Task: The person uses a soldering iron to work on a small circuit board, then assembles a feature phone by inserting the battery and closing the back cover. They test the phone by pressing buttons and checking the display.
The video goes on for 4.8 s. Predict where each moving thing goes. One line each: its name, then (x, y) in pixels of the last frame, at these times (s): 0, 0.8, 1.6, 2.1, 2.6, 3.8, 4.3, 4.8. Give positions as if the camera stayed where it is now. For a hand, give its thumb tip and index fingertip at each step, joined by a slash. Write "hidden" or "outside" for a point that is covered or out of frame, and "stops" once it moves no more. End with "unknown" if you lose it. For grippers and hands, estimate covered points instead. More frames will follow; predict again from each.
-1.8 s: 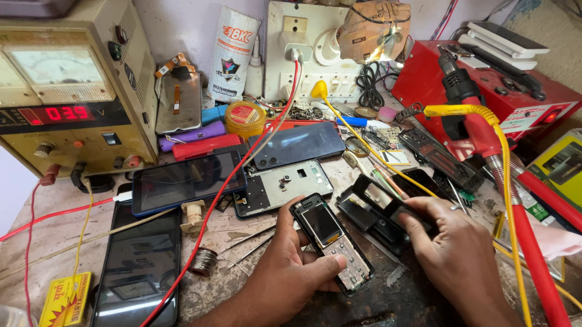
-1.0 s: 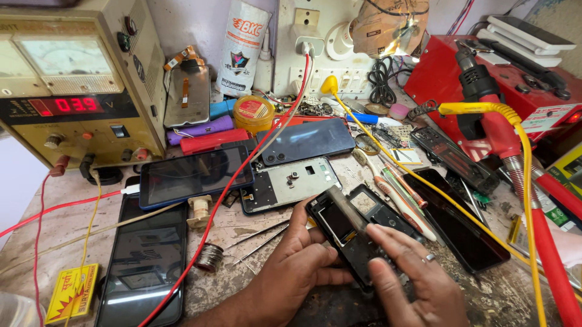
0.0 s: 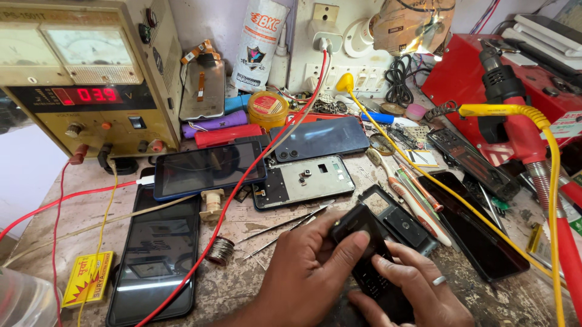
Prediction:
black feature phone body: (373, 262) (376, 258) (386, 257) (380, 258) (382, 267) (398, 286) (393, 271) (390, 253)
black front cover with keypad: (373, 260) (377, 252) (386, 253) (384, 256) (382, 259) hidden hidden (390, 244)
left hand: (360, 243)/(363, 231) (372, 266)/(366, 248) (378, 271)/(369, 229) (370, 259)/(374, 231) (378, 275)/(380, 255) (386, 294)/(406, 262) (377, 283)/(385, 249) (357, 257)/(364, 243)
right hand: (355, 295)/(379, 259) (398, 279)/(398, 251) (413, 277)/(417, 252) (424, 261)/(409, 233) (418, 276)/(405, 253) (415, 300)/(422, 270) (415, 285)/(412, 257) (442, 256)/(434, 228)

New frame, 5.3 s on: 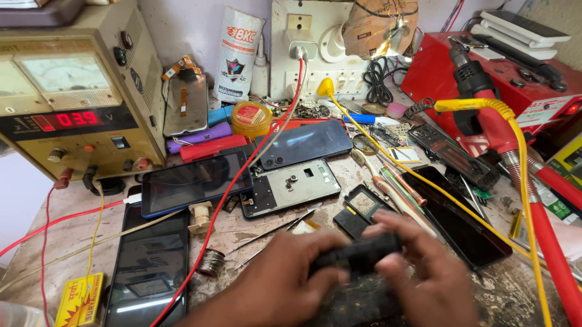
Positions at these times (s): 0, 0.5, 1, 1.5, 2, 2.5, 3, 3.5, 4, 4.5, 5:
black feature phone body: (356, 255) (303, 208) (318, 220) (328, 232) (319, 234) (325, 229) (321, 227) (325, 228) (371, 273) (371, 273) (372, 268)
black phone back cover: (373, 209) (373, 209) (373, 209) (373, 209) (378, 215) (392, 210) (350, 215) (326, 228) (379, 281) hidden hidden
black phone battery: (350, 224) (350, 224) (365, 243) (327, 255) (322, 254) (329, 247) (329, 245) hidden hidden hidden hidden
left hand: (345, 280)/(348, 259) (302, 202)/(308, 182) (296, 200)/(330, 199) (306, 210)/(343, 217) (323, 229)/(328, 215) (318, 235)/(331, 199) (318, 230)/(329, 192) (337, 242)/(334, 203) (367, 318)/(382, 251) (362, 305)/(358, 248) (362, 275)/(377, 251)
right hand: (384, 256)/(386, 217) (387, 226)/(380, 209) (363, 265)/(345, 220) (343, 253)/(341, 225) (386, 233)/(393, 214) (421, 219)/(432, 221) (389, 245)/(377, 225) (352, 270)/(358, 264) (425, 254)/(398, 236) (437, 291)/(404, 241) (406, 263)/(397, 230)

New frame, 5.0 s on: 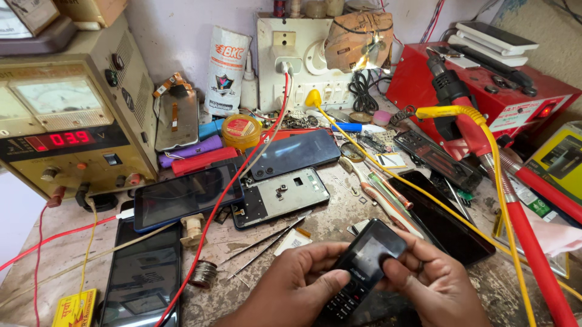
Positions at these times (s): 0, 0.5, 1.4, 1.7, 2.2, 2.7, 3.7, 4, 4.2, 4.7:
left hand: (349, 280)/(363, 255) (356, 326)/(351, 227) (356, 324)/(344, 220) (358, 325)/(345, 223) (358, 307)/(339, 224) (355, 311)/(340, 227) (358, 313)/(341, 226) (361, 313)/(344, 223) (358, 316)/(342, 225) (358, 317)/(344, 221)
right hand: (394, 266)/(386, 234) (384, 249)/(380, 216) (376, 295)/(380, 209) (378, 293)/(381, 208) (372, 293)/(381, 211) (374, 293)/(382, 211) stops

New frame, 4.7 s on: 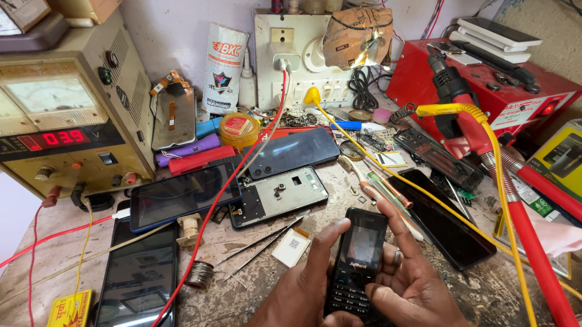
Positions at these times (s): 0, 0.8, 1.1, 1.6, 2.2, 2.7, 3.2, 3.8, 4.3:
left hand: (357, 320)/(342, 222) (357, 315)/(342, 223) (357, 318)/(342, 223) (358, 319)/(343, 222) (352, 308)/(341, 222) (354, 314)/(341, 222) stops

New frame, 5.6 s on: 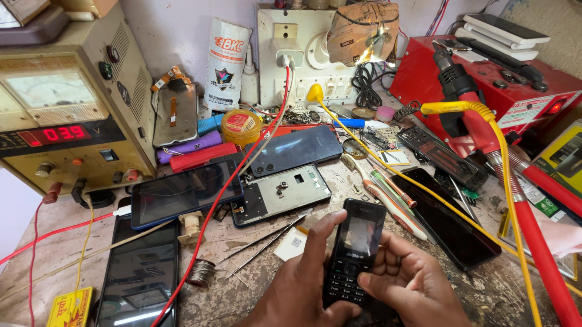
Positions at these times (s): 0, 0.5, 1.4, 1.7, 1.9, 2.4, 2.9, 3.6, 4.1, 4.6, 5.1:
black feature phone body: (354, 255) (354, 257) (355, 256) (354, 257) (354, 257) (353, 257) (354, 257) (354, 257) (347, 246) (348, 243) (339, 241)
black front cover with keypad: (354, 255) (354, 257) (355, 256) (354, 257) (354, 257) (353, 257) (354, 257) (354, 257) (347, 246) (343, 243) (333, 241)
left hand: (352, 310)/(338, 211) (350, 311)/(340, 212) (349, 312)/(341, 213) (349, 310)/(340, 212) (348, 310)/(340, 213) (348, 309)/(340, 212) (348, 309)/(341, 211) (348, 310)/(340, 213) (369, 306)/(325, 206) (361, 302)/(359, 226) (345, 264)/(338, 224)
right hand: (362, 282)/(357, 236) (363, 283)/(358, 235) (362, 283)/(358, 233) (363, 283)/(359, 236) (362, 282)/(355, 232) (362, 282)/(358, 235) (361, 282)/(355, 235) (364, 283)/(356, 234) (366, 272)/(366, 220) (371, 286)/(364, 228) (358, 299)/(355, 239)

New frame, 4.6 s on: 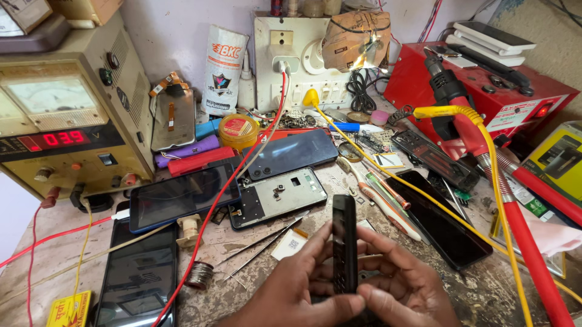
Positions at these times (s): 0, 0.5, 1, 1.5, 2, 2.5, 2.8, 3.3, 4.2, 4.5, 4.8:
black feature phone body: (345, 245) (335, 244) (334, 246) (333, 242) (318, 246) (327, 257) (332, 263) (327, 248) (323, 250) (320, 239) (335, 234)
black front cover with keypad: (339, 245) (330, 244) (330, 246) (328, 242) hidden hidden hidden hidden hidden hidden hidden
black phone back cover: (351, 245) (342, 244) (343, 243) (342, 239) (363, 224) (359, 221) stops
black phone battery: hidden hidden hidden hidden (325, 258) (333, 272) (336, 275) (387, 254) (391, 259) (399, 303) hidden
left hand: (356, 303)/(355, 229) (341, 266)/(335, 227) (347, 290)/(339, 223) (349, 282)/(322, 202) (321, 280)/(336, 227) (311, 239)/(347, 263) (322, 252)/(349, 254) (310, 237)/(342, 226) (297, 232)/(337, 222) (304, 239)/(330, 215) (322, 262)/(340, 214)
right hand: (367, 289)/(360, 232) (354, 301)/(351, 242) (358, 293)/(355, 238) (356, 289)/(365, 241) (396, 263)/(393, 226) (325, 318)/(346, 255) (330, 316)/(357, 264) (402, 254)/(396, 220) (402, 258)/(382, 228) (377, 261)/(376, 245) (355, 275)/(346, 254)

